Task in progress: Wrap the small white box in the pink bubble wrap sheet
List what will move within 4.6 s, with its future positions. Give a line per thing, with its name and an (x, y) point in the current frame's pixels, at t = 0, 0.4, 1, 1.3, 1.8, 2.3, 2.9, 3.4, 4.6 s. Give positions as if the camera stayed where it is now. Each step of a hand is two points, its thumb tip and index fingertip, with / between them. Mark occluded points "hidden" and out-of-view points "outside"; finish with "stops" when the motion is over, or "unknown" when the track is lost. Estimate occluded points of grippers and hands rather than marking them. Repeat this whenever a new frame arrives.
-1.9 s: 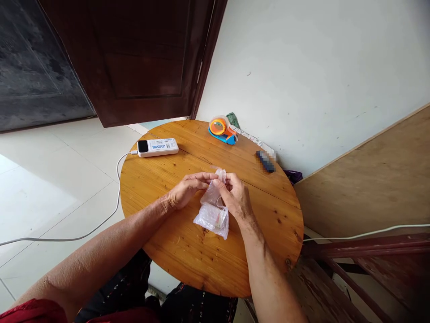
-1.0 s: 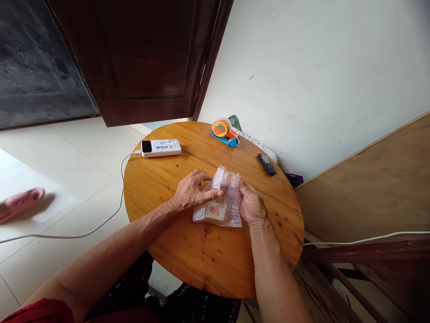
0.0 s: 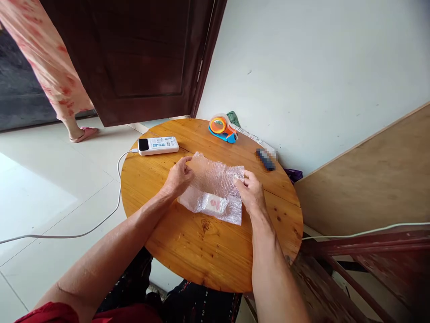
pink bubble wrap sheet: (212, 189) (217, 189) (207, 193) (204, 201) stops
small white box: (214, 204) (214, 204) (214, 204) (214, 204) (214, 204) (212, 199) (265, 207) stops
left hand: (192, 174)/(193, 160) (207, 193)/(213, 179) (200, 240)/(202, 246) (195, 255)/(196, 257) (213, 233)/(215, 233) (223, 248)/(220, 231) (224, 247)/(220, 232) unknown
right hand: (234, 179)/(236, 172) (235, 180)/(240, 171) (235, 180)/(238, 171) (236, 181)/(241, 172) (239, 182)/(242, 172) (212, 205)/(207, 186) (260, 208)/(258, 195) (224, 195)/(219, 186) (226, 193)/(226, 186)

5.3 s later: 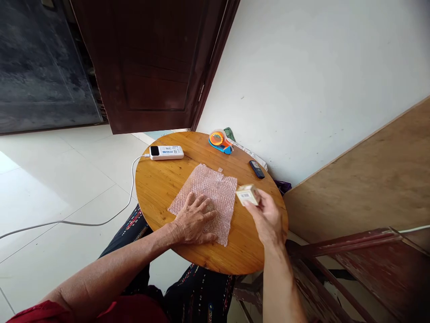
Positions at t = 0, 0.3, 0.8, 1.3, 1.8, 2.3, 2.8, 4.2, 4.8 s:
pink bubble wrap sheet: (205, 202) (204, 202) (202, 203) (205, 203) (206, 201) (208, 202) (208, 202) (216, 193) (217, 197)
small white box: (248, 195) (213, 192) (212, 193) (211, 194) (210, 196) (210, 195) (210, 195) (212, 199) (212, 199)
left hand: (217, 239)/(217, 213) (217, 238)/(219, 213) (198, 213)/(201, 196) (198, 213)/(201, 196) (186, 223)/(194, 218) (194, 217)/(194, 221) (187, 219)/(188, 223) (207, 190)/(208, 192) (205, 192)/(206, 194)
right hand: (244, 200)/(249, 190) (212, 196)/(215, 184) (212, 201)/(213, 187) (214, 204)/(214, 186) (213, 204)/(214, 186) (213, 202)/(214, 187) (213, 201)/(214, 187) (222, 195)/(224, 200) (226, 199)/(228, 200)

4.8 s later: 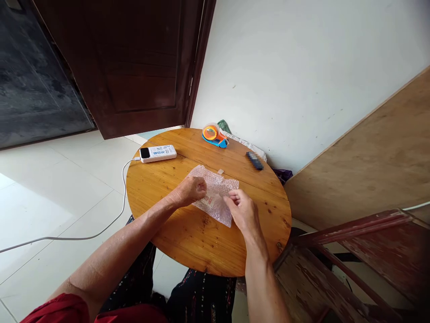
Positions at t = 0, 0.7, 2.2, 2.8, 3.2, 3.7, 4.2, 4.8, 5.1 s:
pink bubble wrap sheet: (215, 195) (207, 191) hidden (215, 194) (214, 193) (215, 193) (216, 193) (214, 191) (210, 188)
left hand: (202, 191)/(204, 193) (184, 184)/(186, 179) unknown
right hand: (225, 196)/(227, 197) (208, 204)/(200, 194) (233, 212)/(242, 200) (225, 201)/(237, 193) (224, 203)/(235, 194) (222, 198)/(227, 206) (223, 198)/(229, 193) (220, 196)/(225, 204) (212, 192)/(213, 199)

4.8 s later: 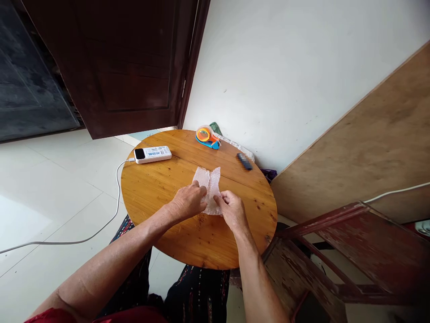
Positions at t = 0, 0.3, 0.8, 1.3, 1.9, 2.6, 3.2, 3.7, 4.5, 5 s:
pink bubble wrap sheet: (208, 190) (204, 187) (203, 189) (203, 191) (201, 187) (202, 190) (206, 189) (207, 190) (207, 200) (206, 203)
left hand: (201, 201)/(202, 197) (205, 197)/(202, 198) (199, 202)/(202, 183) (202, 200)/(203, 186) (205, 202)/(205, 191) (203, 203)/(207, 199) (201, 204)/(213, 195) (202, 206)/(210, 196) (206, 201)/(204, 184) (202, 200)/(204, 196)
right hand: (214, 195)/(218, 202) (207, 191)/(208, 198) (206, 202)/(199, 195) (213, 205)/(212, 189) (213, 205)/(207, 181) (217, 185)/(218, 182) (207, 181)/(210, 181) (209, 179)/(212, 180) (210, 200)/(208, 202) (210, 203)/(205, 199)

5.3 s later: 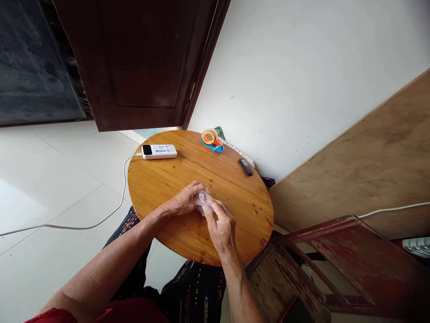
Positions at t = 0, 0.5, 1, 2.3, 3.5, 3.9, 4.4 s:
pink bubble wrap sheet: (204, 202) (203, 204) (206, 202) (208, 193) stops
left hand: (203, 200)/(208, 196) (193, 209)/(207, 193) (203, 204)/(203, 199) (207, 194)/(208, 179) (206, 187)/(206, 176) stops
right hand: (207, 206)/(202, 199) (202, 213)/(198, 203) (213, 201)/(206, 197) (215, 182)/(214, 178) (214, 181)/(211, 177) (214, 182)/(210, 177) (212, 185)/(209, 187)

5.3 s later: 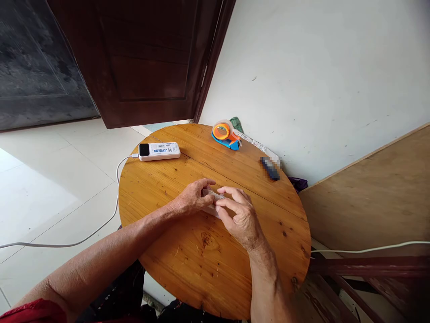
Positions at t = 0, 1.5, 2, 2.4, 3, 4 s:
pink bubble wrap sheet: (213, 204) (211, 202) (211, 202) (212, 203) (215, 212) (209, 218)
left hand: (212, 198)/(215, 185) (200, 188)/(204, 187) (200, 186)/(202, 182) (210, 206)/(214, 183) (219, 214)/(225, 190) (216, 193)/(224, 189)
right hand: (220, 203)/(214, 206) (234, 196)/(229, 195) (221, 206)/(221, 200) (225, 196)/(222, 199) (250, 186)/(247, 191) (229, 189)/(227, 192)

